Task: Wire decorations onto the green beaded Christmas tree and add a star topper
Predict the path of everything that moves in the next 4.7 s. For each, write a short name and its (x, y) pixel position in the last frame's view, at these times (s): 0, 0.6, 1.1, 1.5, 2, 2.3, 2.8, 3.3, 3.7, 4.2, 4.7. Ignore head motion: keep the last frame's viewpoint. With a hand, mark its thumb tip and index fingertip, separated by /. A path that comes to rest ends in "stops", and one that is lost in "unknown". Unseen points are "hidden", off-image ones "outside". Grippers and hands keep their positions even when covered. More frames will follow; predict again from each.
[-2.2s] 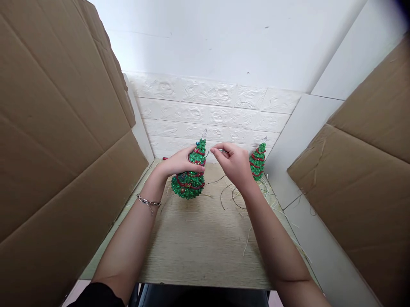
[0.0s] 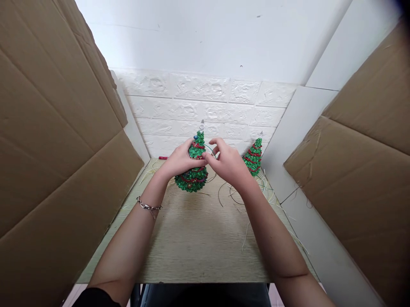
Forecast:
right hand: (205, 154)/(208, 146) (221, 144)/(218, 145) (210, 156)/(210, 148) (220, 146)/(215, 147) (212, 149)/(213, 145) (213, 146)/(213, 151) (213, 152)/(213, 150) (210, 151)/(210, 152) (222, 150)/(220, 151) (221, 146)/(218, 150) (217, 151)/(215, 149)

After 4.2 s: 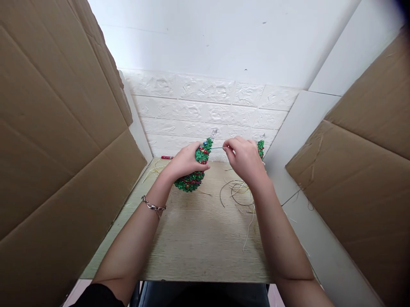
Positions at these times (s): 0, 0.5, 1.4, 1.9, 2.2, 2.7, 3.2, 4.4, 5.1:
thin pale yellow wire strand: hidden hidden hidden hidden hidden hidden (207, 161) (214, 151) (226, 144)
left hand: (210, 166)/(207, 152) (208, 164)/(204, 149) (208, 162)/(203, 146) (212, 167)/(208, 152) (211, 165)/(206, 152) (215, 170)/(210, 157) (205, 159)/(198, 145) (210, 165)/(205, 151) (211, 173)/(209, 162)
right hand: (225, 146)/(221, 150) (221, 151)/(219, 149) (226, 150)/(223, 151) (215, 151)/(214, 150) (218, 151)/(219, 153) (212, 152)/(218, 153) (208, 158)/(214, 158) (218, 145)/(221, 147) (241, 135)/(241, 136)

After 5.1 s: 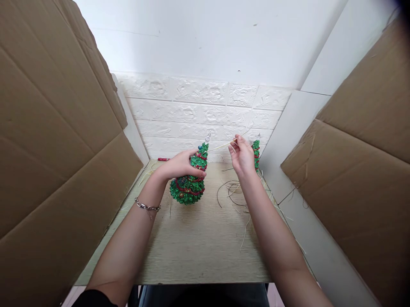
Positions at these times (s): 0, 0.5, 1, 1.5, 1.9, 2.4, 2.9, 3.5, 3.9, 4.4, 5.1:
large green beaded Christmas tree with star and ornaments: (192, 177) (190, 176) (189, 169) (190, 173) (191, 166) (188, 155) (203, 158) (199, 156) (196, 158) (192, 157) (196, 160)
thin dark green wire: hidden hidden hidden hidden hidden (204, 186) (212, 189) (209, 188) (207, 189) hidden hidden
thin pale yellow wire strand: (221, 145) (229, 143) (201, 156) (200, 159) (204, 150) hidden hidden hidden hidden (223, 164) (201, 154)
left hand: (207, 175)/(204, 163) (204, 172)/(202, 159) (202, 166)/(199, 150) (198, 173)/(204, 147) (194, 161)/(197, 140) (191, 137)/(182, 138) (208, 150)/(194, 134) (184, 134)/(200, 143) (180, 134)/(195, 142) (176, 131)/(192, 141) (188, 137)/(192, 151)
right hand: (236, 135)/(236, 137) (253, 128)/(245, 129) (205, 156)/(202, 159) (204, 159)/(203, 164) (208, 147)/(207, 152) (212, 151)/(209, 152) (208, 153)/(200, 160) (206, 154)/(200, 153) (203, 158)/(198, 156) (221, 142)/(223, 144) (206, 153)/(204, 156)

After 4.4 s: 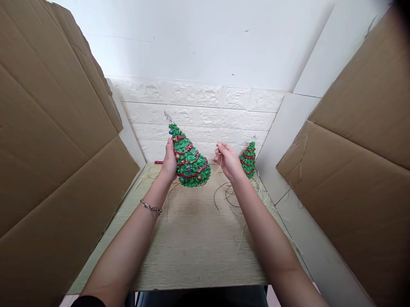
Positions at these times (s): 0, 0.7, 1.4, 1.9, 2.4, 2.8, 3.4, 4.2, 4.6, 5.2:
large green beaded Christmas tree with star and ornaments: (188, 160) (191, 163) (192, 159) (188, 157) (191, 160) (182, 157) (182, 158) (177, 156) (181, 158) (191, 163)
thin pale yellow wire strand: (218, 166) (195, 157) (202, 156) (196, 155) (201, 157) (199, 159) (200, 151) (201, 155) (206, 149) (195, 158)
left hand: (170, 135)/(187, 144) (182, 141)/(188, 154) (191, 144)/(193, 144) (185, 141)/(187, 141) (191, 142)/(193, 145) (173, 134)/(181, 145) (179, 137)/(181, 149) (168, 132)/(177, 145) (174, 136)/(179, 149) (189, 140)/(190, 154)
right hand: (217, 145)/(218, 147) (200, 156)/(199, 159) (204, 156)/(202, 160) (200, 159)/(191, 158) (204, 157)/(199, 147) (196, 166)/(198, 161) (207, 153)/(205, 156) (218, 157)/(212, 159) (215, 147)/(210, 147) (197, 157)/(193, 156)

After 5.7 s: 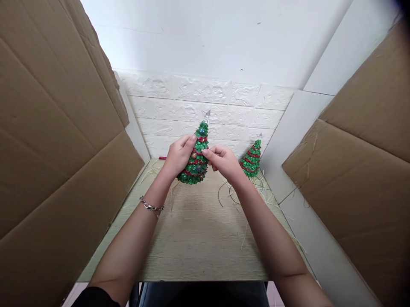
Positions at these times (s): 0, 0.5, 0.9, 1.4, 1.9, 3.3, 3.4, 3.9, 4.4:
large green beaded Christmas tree with star and ornaments: (196, 157) (173, 146) (176, 149) (192, 161) (201, 171) (182, 158) (181, 157) (184, 157) (185, 151)
thin dark green wire: hidden hidden hidden (197, 197) (202, 207) (194, 186) (193, 188) (197, 186) hidden
thin pale yellow wire strand: (203, 152) (192, 166) (197, 171) (205, 159) hidden (198, 153) (198, 154) (195, 161) (200, 157)
left hand: (195, 134)/(194, 149) (159, 120)/(172, 134) (161, 118)/(178, 133) (186, 129)/(201, 147) (201, 139)/(211, 152) (171, 128)/(188, 141) (169, 129)/(187, 142) (172, 129)/(190, 141) (171, 125)/(187, 134)
right hand: (201, 149)/(209, 159) (194, 167)/(199, 177) (198, 169)/(199, 174) (201, 159)/(205, 165) (210, 147)/(201, 155) (206, 153)/(200, 152) (205, 155)/(200, 155) (196, 162)/(195, 166) (202, 160)/(202, 167)

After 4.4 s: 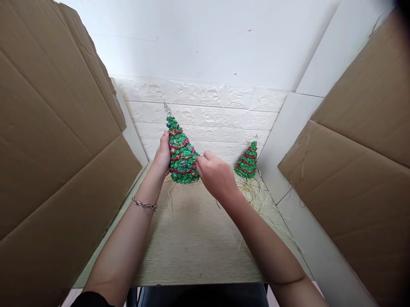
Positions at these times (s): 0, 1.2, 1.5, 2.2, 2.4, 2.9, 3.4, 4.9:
large green beaded Christmas tree with star and ornaments: (181, 154) (175, 150) (178, 152) (170, 149) (175, 150) (177, 151) (180, 152) (179, 154)
left hand: (167, 128)/(183, 137) (156, 125)/(175, 130) (159, 126)/(178, 135) (148, 126)/(166, 133) (155, 126)/(174, 133) (158, 126)/(176, 135) (163, 127)/(179, 135) (160, 131)/(178, 138)
right hand: (198, 163)/(198, 169) (194, 158)/(195, 148) (199, 154)/(197, 156) (203, 155)/(201, 150) (204, 152)/(203, 157) (202, 161)/(199, 155) (205, 154)/(201, 159) (206, 150)/(192, 154)

